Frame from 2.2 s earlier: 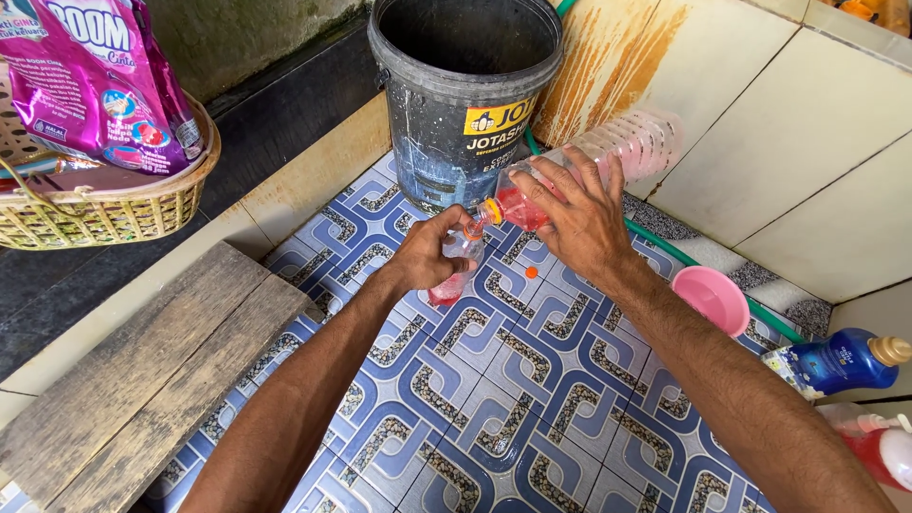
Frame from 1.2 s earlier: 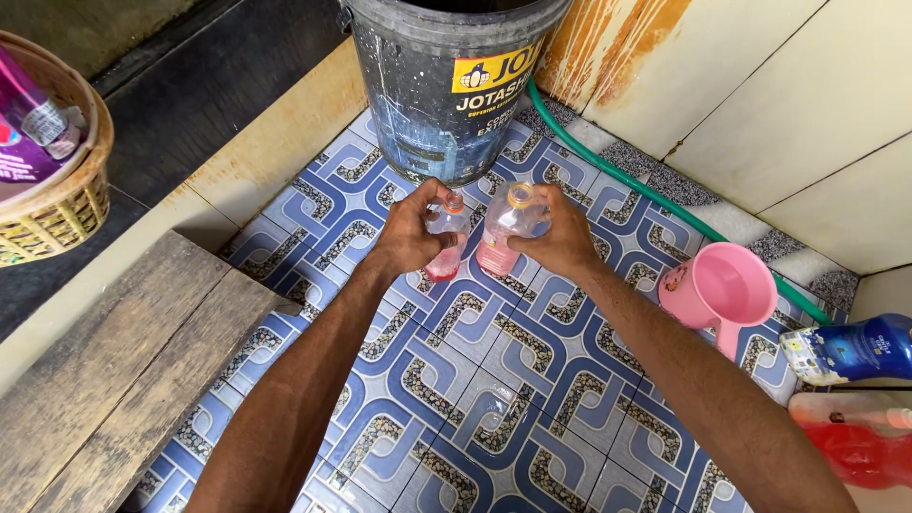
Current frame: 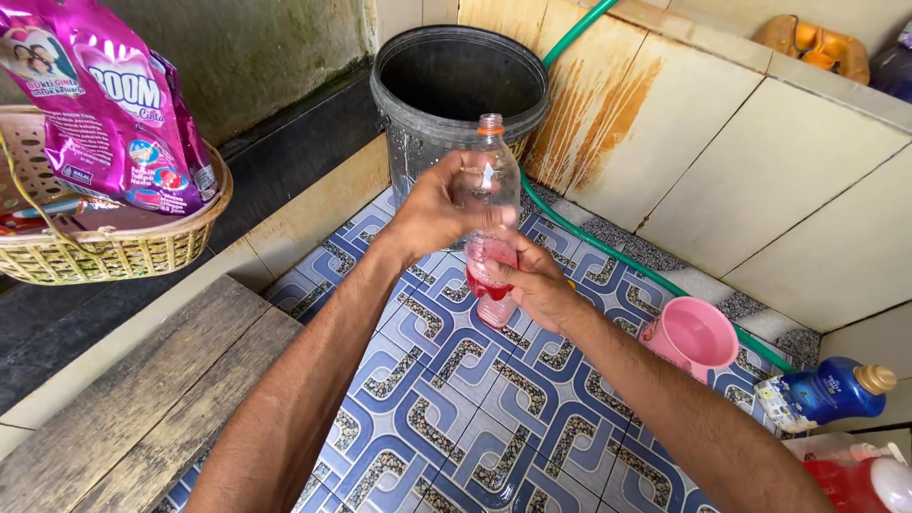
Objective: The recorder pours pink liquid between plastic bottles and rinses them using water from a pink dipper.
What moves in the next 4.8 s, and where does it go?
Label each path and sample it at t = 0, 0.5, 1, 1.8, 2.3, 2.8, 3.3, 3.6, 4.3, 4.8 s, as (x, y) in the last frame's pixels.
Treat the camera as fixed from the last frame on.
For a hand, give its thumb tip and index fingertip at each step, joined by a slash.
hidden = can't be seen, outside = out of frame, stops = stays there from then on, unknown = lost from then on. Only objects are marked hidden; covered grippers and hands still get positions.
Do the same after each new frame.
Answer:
small clear bottle with orange neck ring: (490, 211) (492, 214) (493, 225) (490, 233) (452, 257) (452, 275) (437, 274) (438, 256) (439, 285) (438, 300)
large clear bottle with yellow neck ring: (496, 305) (496, 305) (496, 305) (496, 305) (496, 305) (496, 272) (503, 246) (512, 213) (522, 224) (520, 240)
left hand: (507, 217)/(494, 163) (513, 220)/(486, 175) (511, 212)/(498, 173) (503, 230)/(494, 182) (475, 263)/(459, 217) (469, 272)/(456, 233) (451, 247)/(438, 227) (458, 220)/(448, 197) (455, 265)/(450, 249) (451, 286)/(442, 268)
right hand: (490, 263)/(482, 231) (489, 265)/(485, 239) (496, 265)/(492, 232) (492, 274)/(485, 241) (531, 257)/(557, 236) (494, 302)/(515, 260) (491, 266)/(523, 235) (498, 227)/(532, 179) (514, 257)/(513, 190) (518, 265)/(493, 222)

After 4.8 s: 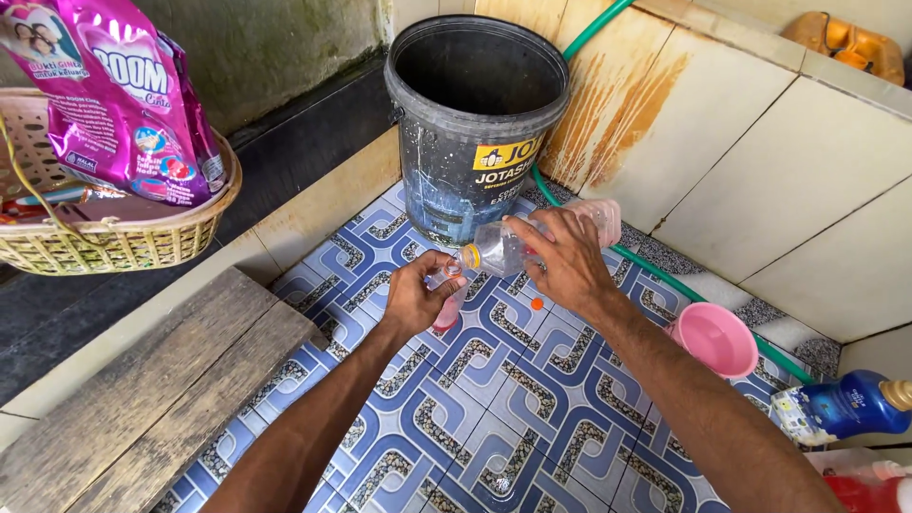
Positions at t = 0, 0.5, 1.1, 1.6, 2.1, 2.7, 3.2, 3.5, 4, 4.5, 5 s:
large clear bottle with yellow neck ring: (544, 237) (542, 231) (550, 229) (551, 229) (541, 260) (523, 272) (520, 290) (524, 271) (529, 252) (532, 243) (534, 241)
left hand: (463, 282)/(453, 265) (461, 285)/(451, 269) (465, 287)/(452, 270) (465, 287)/(453, 270) (468, 280)/(455, 262) (473, 263)/(460, 246) (468, 262)/(454, 246) (465, 269)/(453, 251) (466, 280)/(453, 259) (466, 282)/(455, 263) (467, 284)/(455, 266)
right hand: (532, 263)/(508, 219) (537, 253)/(506, 215) (532, 253)/(500, 216) (535, 253)/(503, 217) (532, 266)/(511, 214) (512, 256)/(539, 206) (510, 271)/(518, 200) (522, 270)/(497, 212) (527, 242)/(489, 214) (539, 243)/(486, 219) (541, 239)/(487, 219)

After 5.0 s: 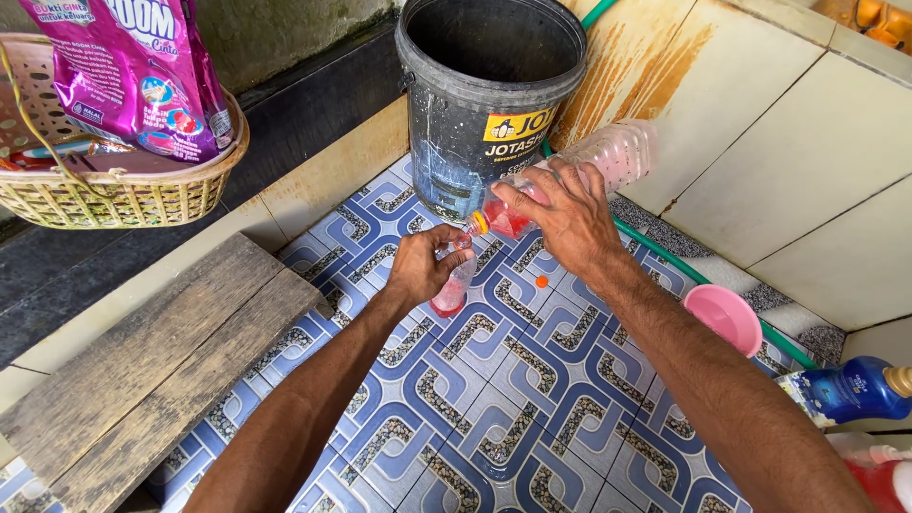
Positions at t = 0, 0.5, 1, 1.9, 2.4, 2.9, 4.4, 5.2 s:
small clear bottle with orange neck ring: (453, 279) (455, 279) (458, 258) (450, 243) (441, 269) (446, 277) (454, 276) (451, 283)
large clear bottle with yellow neck ring: (567, 178) (568, 179) (525, 236) (520, 241) (542, 212) (563, 194) (562, 191) (563, 184)
left hand: (474, 257)/(463, 238) (476, 255)/(464, 239) (468, 223)/(460, 208) (435, 174)/(441, 178) (462, 236)/(452, 224) (472, 255)/(462, 239) (472, 247)/(463, 232) (471, 260)/(462, 245)
right hand: (552, 213)/(498, 189) (552, 218)/(501, 190) (518, 242)/(536, 169) (518, 245)/(528, 174) (532, 243)/(512, 179) (548, 223)/(506, 183) (551, 225)/(512, 177) (540, 219)/(500, 189)

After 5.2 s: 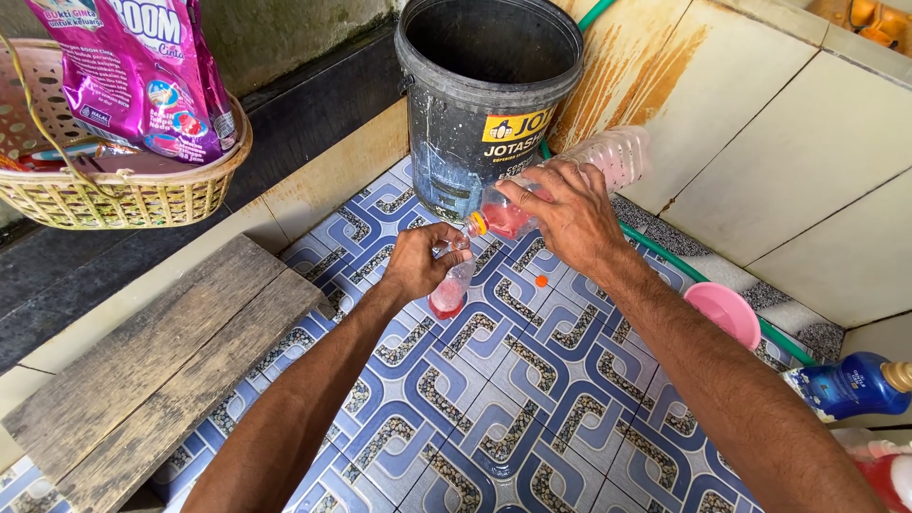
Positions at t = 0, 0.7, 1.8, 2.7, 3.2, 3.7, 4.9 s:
large clear bottle with yellow neck ring: (561, 181) (565, 175) (541, 202) (556, 205) (556, 183) (559, 172) (560, 165)
left hand: (472, 257)/(462, 242) (474, 258)/(463, 241) (471, 235)/(460, 219) (466, 241)/(456, 226) (467, 245)/(458, 231) (469, 248)/(458, 234) (473, 252)/(461, 236)
right hand: (539, 217)/(500, 186) (546, 215)/(499, 190) (536, 230)/(526, 158) (547, 232)/(516, 177) (544, 216)/(500, 176) (538, 210)/(496, 179) (548, 216)/(494, 183)

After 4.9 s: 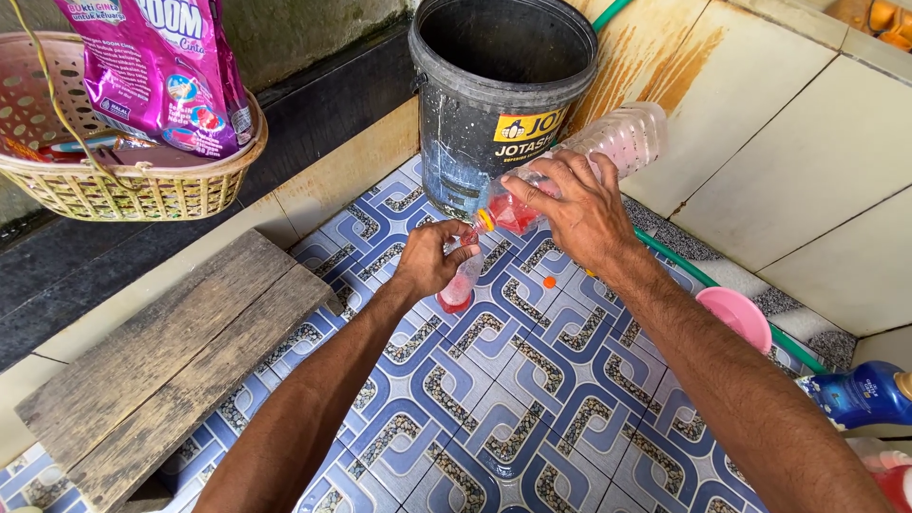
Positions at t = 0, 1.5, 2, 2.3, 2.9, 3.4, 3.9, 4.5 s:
small clear bottle with orange neck ring: (460, 275) (438, 228) (457, 235) (451, 256) (456, 275) stops
large clear bottle with yellow neck ring: (573, 167) (524, 228) (542, 231) (556, 220) (570, 197) (573, 188) (571, 184) (526, 218)
left hand: (482, 252)/(471, 235) (393, 158)/(409, 164) (450, 186)/(446, 182) (471, 233)/(461, 219) (477, 258)/(468, 245) (477, 260)/(467, 247) (476, 259)/(465, 245) (476, 251)/(467, 240)
right hand: (559, 217)/(506, 183) (540, 229)/(539, 175) (533, 237)/(547, 179) (535, 245)/(530, 175) (549, 235)/(510, 192) (546, 229)/(508, 199) (549, 230)/(505, 197) (522, 247)/(536, 187)

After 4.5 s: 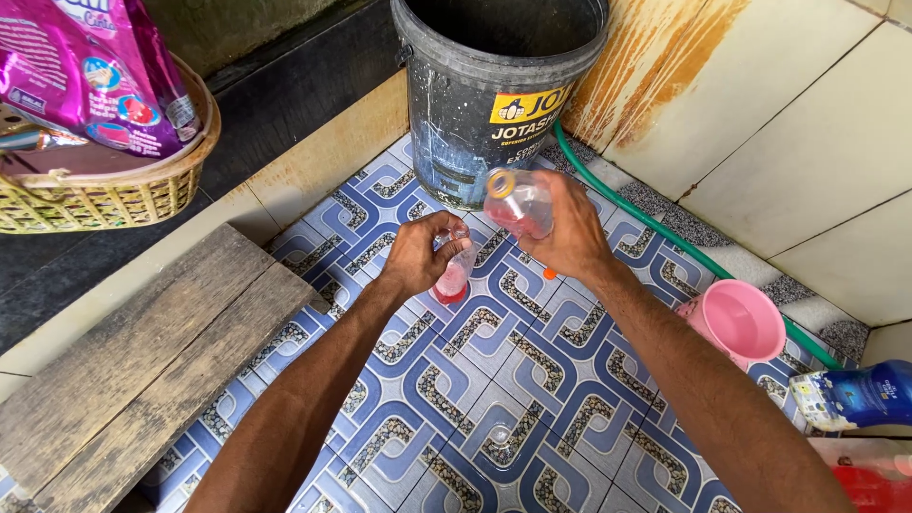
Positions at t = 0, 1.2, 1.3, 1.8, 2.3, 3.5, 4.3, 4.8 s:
small clear bottle with orange neck ring: (455, 266) (472, 210) (481, 203) (491, 189) (517, 184) (691, 262) (622, 157) (503, 144)
large clear bottle with yellow neck ring: (526, 208) (512, 265) stops
pink plastic water dipper: (737, 322) (737, 322) (737, 322) (737, 322) (737, 322) (719, 307) (728, 194) (647, 126)
left hand: (470, 244)/(461, 231) (469, 152)/(459, 142) (474, 135)/(464, 130) (495, 178)/(484, 134) (541, 190)/(511, 160) (704, 284)/(691, 240) (647, 176)/(615, 130) (533, 159)/(490, 114)
right hand: (522, 239)/(537, 173) (499, 233)/(515, 164) (483, 252)/(487, 188) (492, 231)/(490, 181) (515, 227)/(514, 178) (700, 321)/(676, 335) (713, 221)/(705, 249) (633, 156)/(629, 187)

